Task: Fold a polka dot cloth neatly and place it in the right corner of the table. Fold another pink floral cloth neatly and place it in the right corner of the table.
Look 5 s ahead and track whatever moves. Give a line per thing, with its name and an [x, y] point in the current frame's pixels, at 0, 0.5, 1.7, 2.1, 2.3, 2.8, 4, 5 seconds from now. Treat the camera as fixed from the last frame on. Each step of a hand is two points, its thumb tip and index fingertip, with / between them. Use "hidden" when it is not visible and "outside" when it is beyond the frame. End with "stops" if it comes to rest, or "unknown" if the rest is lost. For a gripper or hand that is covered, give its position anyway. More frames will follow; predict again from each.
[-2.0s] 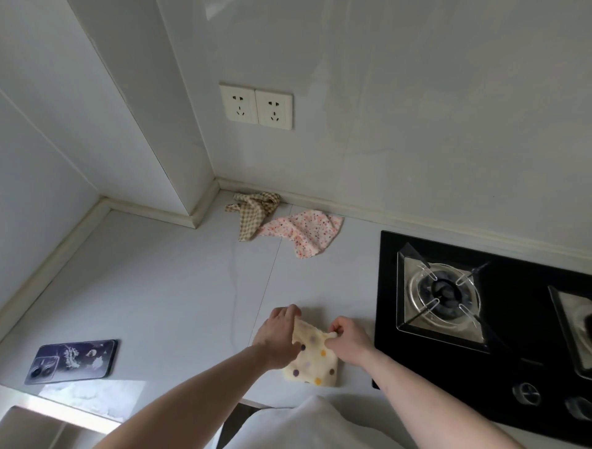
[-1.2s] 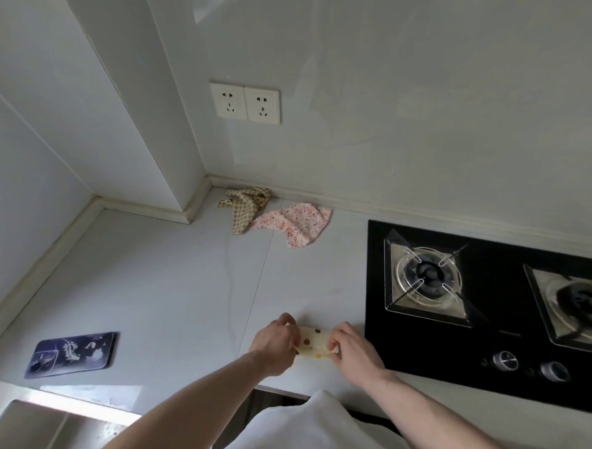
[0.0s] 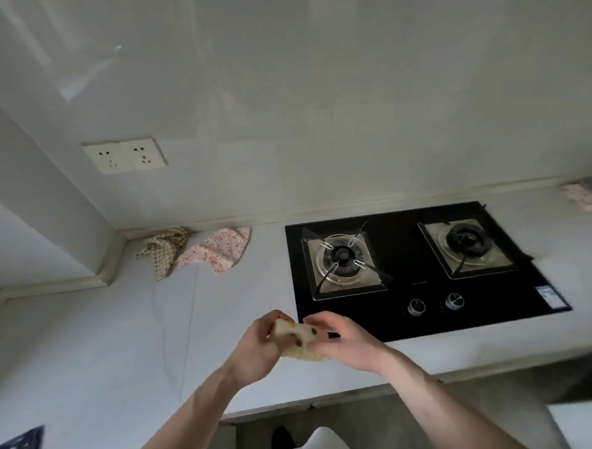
cream polka dot cloth: [301, 340] [492, 332] outside outside outside outside hidden hidden
left hand: [291, 339]/[290, 336] [476, 318]/[471, 310] outside [589, 236]/[584, 229] outside outside [527, 372]/[512, 358] [274, 427]/[261, 415]
right hand: [304, 347]/[301, 317] [500, 348]/[493, 320] outside outside outside outside [556, 317]/[518, 287] [300, 334]/[281, 316]

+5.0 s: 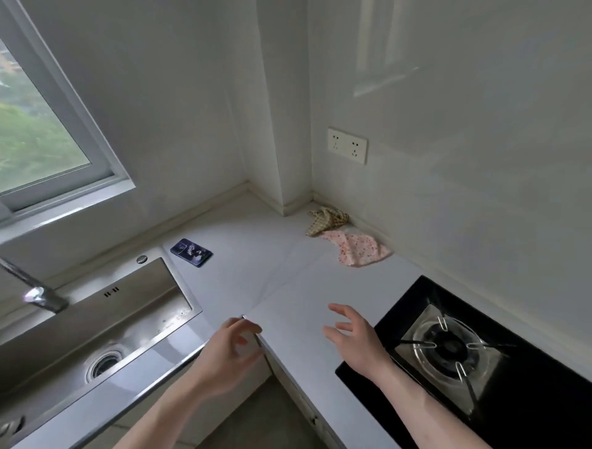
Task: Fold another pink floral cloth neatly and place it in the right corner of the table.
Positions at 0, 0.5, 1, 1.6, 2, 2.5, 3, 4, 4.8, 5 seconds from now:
pink floral cloth: [357, 248] [357, 248] [357, 248] [353, 257] [300, 257] [293, 264] [305, 269] [324, 297] [320, 310] [322, 312]
left hand: [263, 348]/[264, 334] [311, 291]/[316, 280] [322, 270]/[338, 260] [337, 245]/[337, 244] [309, 224]/[316, 217] [303, 230]/[300, 232] [304, 224]/[296, 233] [315, 244]/[315, 248] [288, 284]/[299, 284] [293, 297]/[311, 294]
right hand: [327, 325]/[328, 304] [364, 287]/[373, 276] [355, 281]/[370, 275] [342, 286]/[356, 279] [299, 260]/[321, 258] [290, 257]/[303, 258] [322, 265]/[318, 270] [360, 288]/[358, 290] [325, 320]/[338, 318] [331, 314]/[359, 316]

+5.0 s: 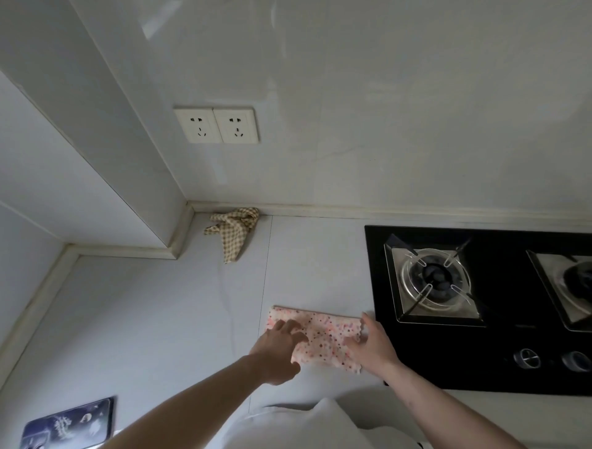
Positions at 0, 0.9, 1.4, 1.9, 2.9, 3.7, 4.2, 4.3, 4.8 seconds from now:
pink floral cloth: [319, 338] [322, 340] [301, 342] [313, 349] [316, 355] [363, 365] [569, 448] outside outside
left hand: [296, 361]/[306, 337] [298, 353]/[309, 343] [268, 332]/[277, 324] [306, 325]/[304, 328] [300, 371]/[302, 352] [345, 359]/[343, 355] [571, 439]/[561, 407] outside outside
right hand: [344, 341]/[362, 314] [338, 323]/[345, 325] [309, 340]/[303, 333] [329, 333]/[336, 318] [336, 364]/[328, 361] [375, 372]/[384, 333] outside outside outside

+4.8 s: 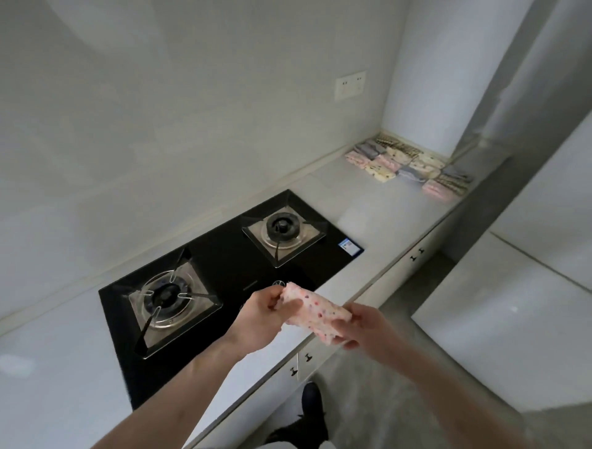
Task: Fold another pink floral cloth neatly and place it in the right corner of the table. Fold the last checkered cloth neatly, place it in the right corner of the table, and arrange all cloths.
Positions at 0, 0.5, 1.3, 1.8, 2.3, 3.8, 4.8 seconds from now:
pink floral cloth: [314, 313] [358, 242] [378, 190] [409, 180] [410, 183] hidden hidden
left hand: [301, 296]/[299, 300] [340, 231]/[334, 242] [345, 192]/[345, 199] [353, 186]/[355, 187] [351, 196]/[353, 196] [94, 443]/[79, 439] outside
right hand: [334, 319]/[333, 317] [376, 248]/[377, 250] [396, 195]/[394, 197] [418, 188]/[417, 191] [418, 178]/[422, 188] [124, 350]/[104, 346] outside

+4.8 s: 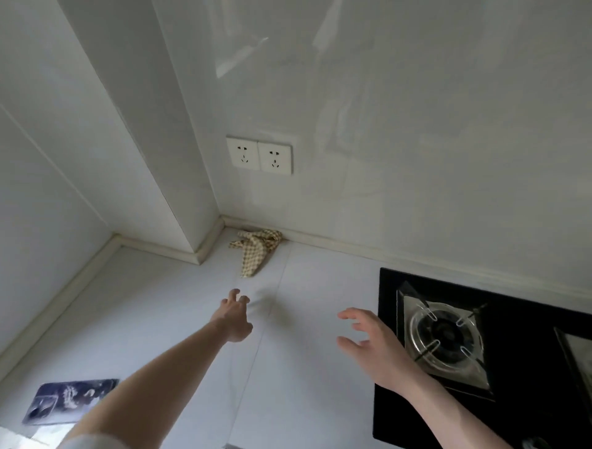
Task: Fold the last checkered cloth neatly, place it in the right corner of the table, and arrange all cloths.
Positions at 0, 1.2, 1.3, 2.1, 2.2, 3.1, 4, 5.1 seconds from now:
brown checkered cloth: [256, 248] [249, 344] [257, 352] [280, 336] [279, 336] [296, 372] [299, 365] [309, 370]
left hand: [247, 324]/[247, 299] [253, 298]/[263, 283] [259, 306]/[268, 298] [238, 298]/[250, 305] [235, 301]/[247, 308] [237, 382]/[240, 391] [250, 338]/[255, 341] [267, 380]/[280, 364]
right hand: [338, 337]/[338, 316] [270, 334]/[276, 315] [261, 334]/[273, 314] [336, 344]/[334, 349] [335, 336]/[338, 342] [344, 420]/[338, 420] [343, 367]/[342, 362] [336, 376]/[337, 374]

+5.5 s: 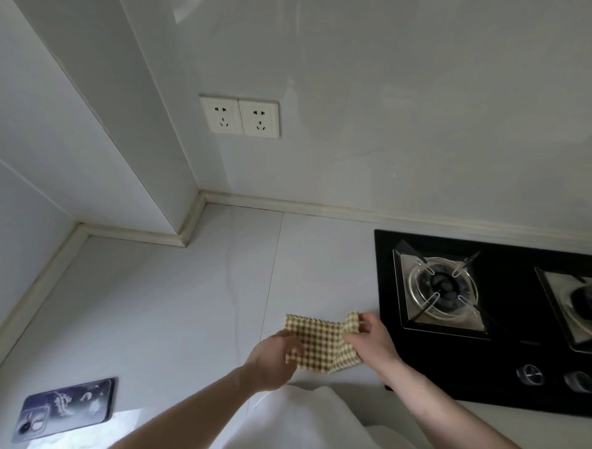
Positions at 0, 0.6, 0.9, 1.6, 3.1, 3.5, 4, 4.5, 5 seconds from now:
brown checkered cloth: [323, 343] [304, 342] [311, 343] [310, 346] [579, 418] outside outside outside outside
left hand: [293, 359]/[304, 354] [274, 336]/[284, 328] [297, 338]/[296, 306] [286, 335]/[295, 331] [589, 408]/[558, 368] outside outside outside outside
right hand: [345, 339]/[352, 320] [308, 348]/[308, 329] [330, 341]/[334, 327] [326, 336]/[324, 331] [590, 438]/[581, 424] outside outside outside outside

